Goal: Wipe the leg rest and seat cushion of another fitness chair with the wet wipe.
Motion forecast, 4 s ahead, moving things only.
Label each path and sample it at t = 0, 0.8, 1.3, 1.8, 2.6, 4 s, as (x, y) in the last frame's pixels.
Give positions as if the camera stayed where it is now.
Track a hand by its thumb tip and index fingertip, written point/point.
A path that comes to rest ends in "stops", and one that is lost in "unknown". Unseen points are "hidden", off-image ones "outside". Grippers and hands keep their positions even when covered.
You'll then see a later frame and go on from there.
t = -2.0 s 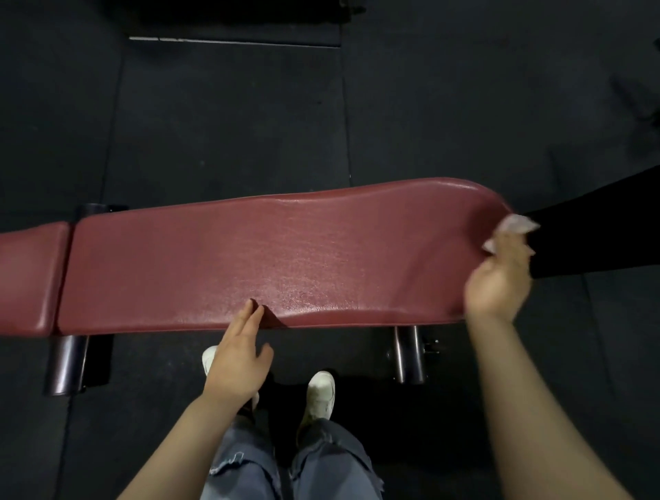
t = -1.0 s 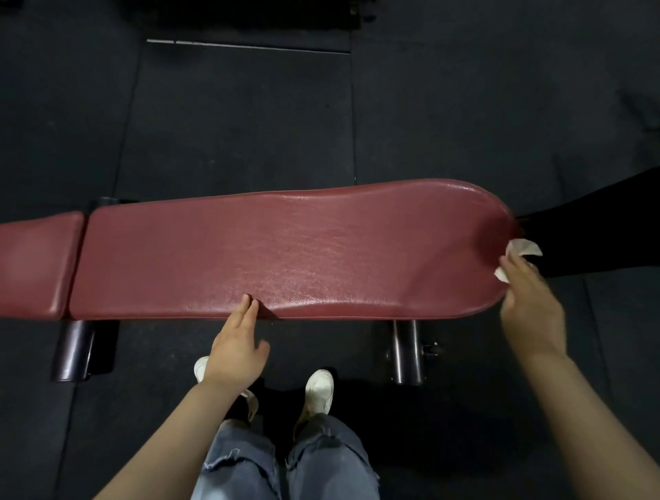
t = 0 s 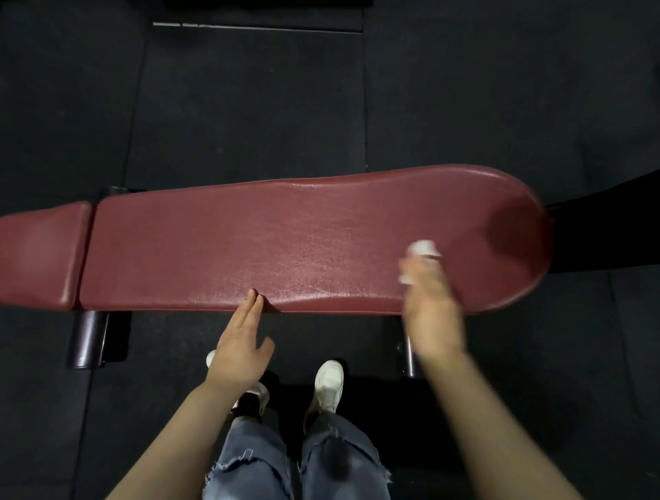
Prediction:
white wet wipe: (421, 254) (386, 266) (495, 270) (356, 284) (502, 280) (291, 302)
left hand: (266, 337)/(259, 293) (264, 336)/(260, 291) (261, 338)/(260, 292) (259, 338)/(260, 293) (258, 335)/(259, 292) (245, 332)/(250, 291)
right hand: (414, 281)/(406, 261) (387, 302)/(371, 284) (517, 310)/(489, 282) (354, 316)/(336, 296) (495, 323)/(485, 297) (308, 309)/(293, 310)

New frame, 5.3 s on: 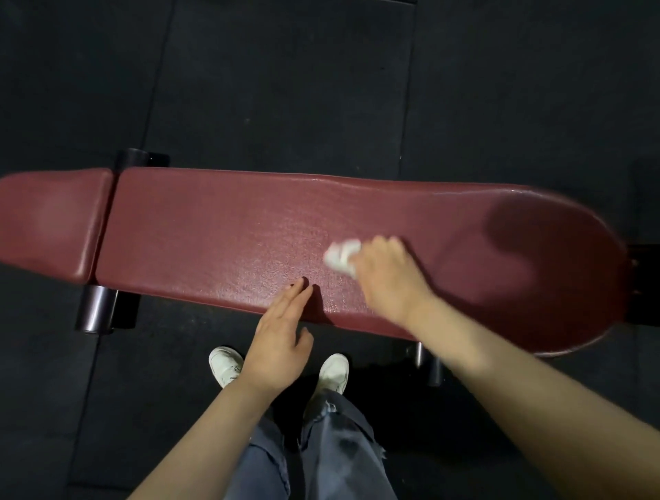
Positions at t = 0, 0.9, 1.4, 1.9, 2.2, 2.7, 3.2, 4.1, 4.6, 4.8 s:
white wet wipe: (342, 257) (385, 329) (416, 292) (445, 203) (445, 306) (491, 326) (492, 199) (573, 337) (563, 226) (595, 332)
left hand: (301, 328)/(308, 283) (322, 320)/(326, 275) (361, 303)/(377, 252) (371, 305)/(378, 252) (388, 301)/(405, 249) (404, 301)/(422, 253) (410, 304)/(429, 258) (416, 302)/(427, 255) (408, 301)/(426, 254) (408, 300)/(427, 253)
right hand: (372, 278)/(357, 267) (418, 327)/(406, 327) (443, 322)/(428, 314) (466, 232)/(459, 222) (475, 323)/(467, 321) (507, 357)/(498, 349) (518, 220)/(513, 212) (592, 358)/(583, 348) (591, 243)/(585, 235) (607, 357)/(599, 343)

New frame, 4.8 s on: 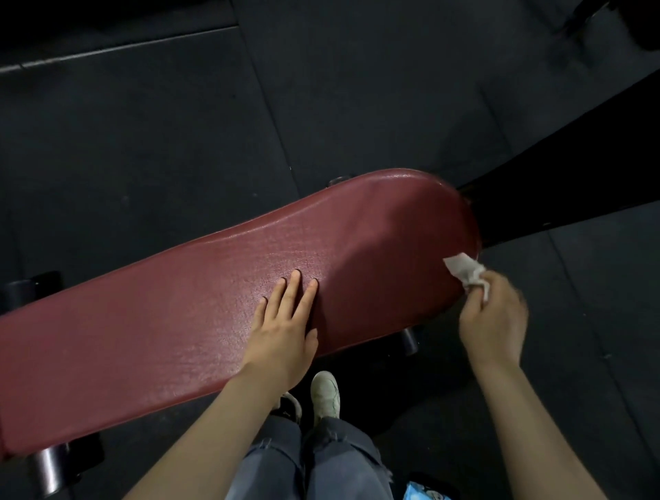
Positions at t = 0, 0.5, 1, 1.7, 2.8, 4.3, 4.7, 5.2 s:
white wet wipe: (467, 271) (422, 175) (398, 184) (449, 335) outside (84, 299) (102, 267) (47, 304)
left hand: (313, 321)/(308, 273) (315, 324)/(308, 274) (313, 325)/(309, 274) (301, 367)/(297, 310) outside outside outside outside
right hand: (482, 288)/(474, 279) (432, 166)/(428, 164) (421, 185)/(414, 185) (460, 336)/(453, 340) outside (80, 301)/(99, 295) (101, 282)/(112, 269) (48, 303)/(60, 300)

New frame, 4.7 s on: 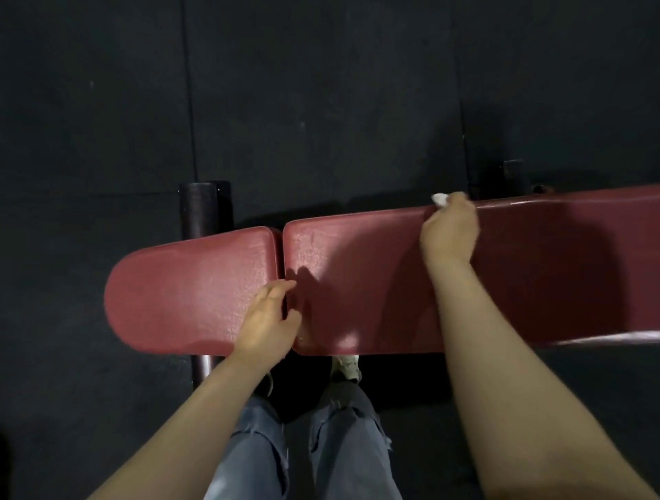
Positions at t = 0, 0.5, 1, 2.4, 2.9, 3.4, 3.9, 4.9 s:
white wet wipe: (440, 200) (371, 222) (269, 233) (283, 276) (452, 255) (527, 281) (372, 291) (498, 300)
left hand: (289, 310)/(294, 279) (273, 315)/(272, 279) (266, 331)/(262, 292) (284, 342)/(284, 304) (285, 351)/(284, 305) (287, 348)/(284, 305) (286, 367)/(283, 326) (295, 378)/(284, 338)
right hand: (444, 215)/(444, 204) (381, 222)/(380, 221) (281, 241)/(270, 238) (289, 298)/(283, 296) (446, 273)/(442, 261) (532, 297)/(527, 286) (388, 301)/(377, 293) (490, 319)/(484, 303)

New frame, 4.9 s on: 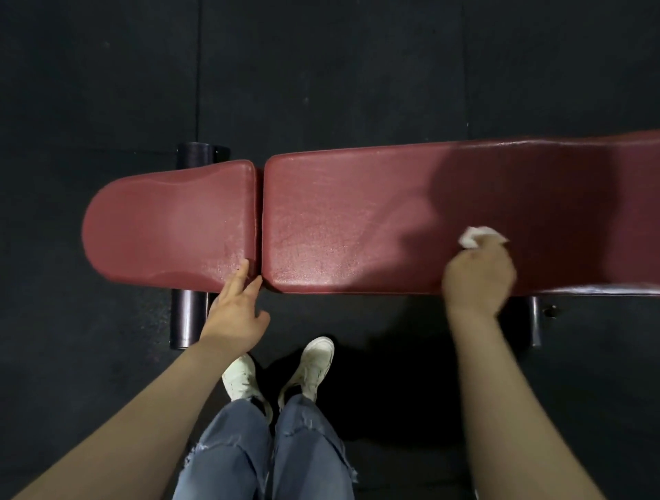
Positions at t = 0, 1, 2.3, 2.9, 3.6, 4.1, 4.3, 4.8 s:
white wet wipe: (481, 237) (278, 283) (428, 287) (461, 277) (448, 171) (425, 149) (417, 170) (394, 149)
left hand: (262, 312)/(256, 273) (255, 320)/(265, 283) (250, 318)/(256, 279) (286, 309)/(285, 266) (293, 291)/(293, 242) (286, 294)/(293, 242) stops
right hand: (471, 256)/(466, 242) (290, 295)/(285, 292) (448, 305)/(439, 301) (459, 292)/(454, 287) (463, 191)/(456, 181) (430, 143)/(437, 154) (431, 189)/(427, 181) (399, 144)/(405, 149)

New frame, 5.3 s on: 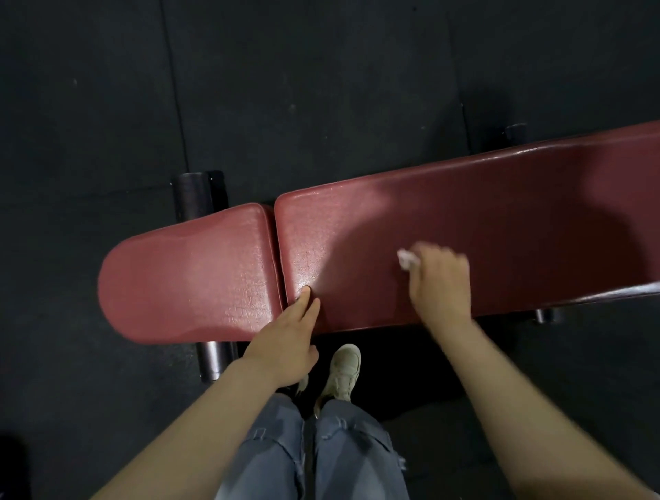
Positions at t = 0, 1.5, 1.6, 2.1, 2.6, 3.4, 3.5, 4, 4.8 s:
white wet wipe: (407, 260) (328, 221) (337, 310) (308, 224) (286, 203) (272, 218) (281, 217) (268, 354) (180, 349)
left hand: (316, 341)/(318, 289) (314, 342)/(315, 291) (314, 340)/(315, 289) (268, 340)/(258, 288) (267, 341)/(261, 289) (264, 366)/(253, 320) (258, 375)/(245, 329) (219, 382)/(222, 359) (157, 348)/(165, 336)
right hand: (415, 263)/(414, 264) (342, 227)/(335, 227) (352, 321)/(342, 324) (323, 229)/(317, 228) (302, 202)/(293, 194) (291, 210)/(283, 203) (296, 215)/(295, 207) (280, 347)/(267, 345) (200, 337)/(200, 329)

